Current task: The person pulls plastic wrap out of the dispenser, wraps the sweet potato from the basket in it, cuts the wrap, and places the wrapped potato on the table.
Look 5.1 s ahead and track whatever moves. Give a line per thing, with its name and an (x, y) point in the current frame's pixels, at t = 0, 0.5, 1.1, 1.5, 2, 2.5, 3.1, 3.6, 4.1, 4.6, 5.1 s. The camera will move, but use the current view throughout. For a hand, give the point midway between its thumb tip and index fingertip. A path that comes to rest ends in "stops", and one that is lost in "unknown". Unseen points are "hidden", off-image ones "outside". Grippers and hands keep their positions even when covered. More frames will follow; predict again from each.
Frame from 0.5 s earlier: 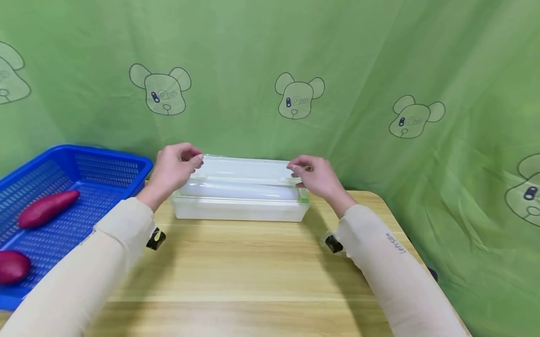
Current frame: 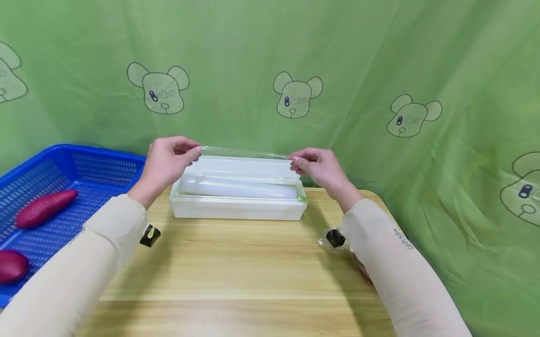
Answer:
clear plastic wrap sheet: (245, 166) (243, 170) (242, 172) (241, 175) (242, 183) (242, 183) (242, 179) (241, 178) (241, 175) (242, 171) (245, 168)
left hand: (215, 150) (213, 155) (212, 159) (213, 166) (211, 184) (213, 178) (212, 173) (208, 172) (209, 169) (208, 164) (208, 158)
right hand: (305, 160) (303, 165) (300, 165) (293, 179) (299, 185) (301, 185) (304, 179) (305, 177) (309, 176) (312, 174) (316, 170)

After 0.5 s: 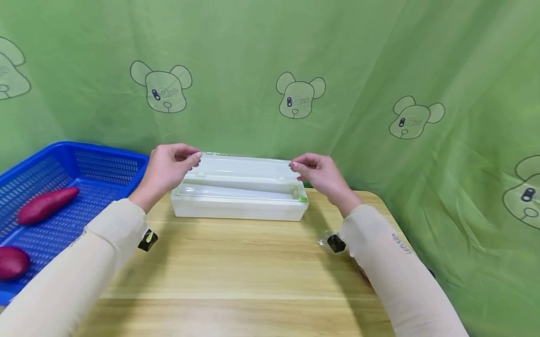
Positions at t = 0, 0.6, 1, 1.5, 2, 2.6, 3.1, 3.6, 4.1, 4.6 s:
clear plastic wrap sheet: (245, 169) (244, 172) (243, 174) (243, 183) (243, 183) (243, 179) (242, 177) (243, 174) (244, 171) (247, 168)
left hand: (215, 154) (214, 158) (215, 166) (212, 184) (215, 178) (214, 172) (210, 171) (210, 168) (210, 163) (210, 157)
right hand: (304, 165) (301, 166) (295, 179) (300, 186) (302, 185) (305, 179) (307, 178) (311, 177) (314, 174) (318, 171)

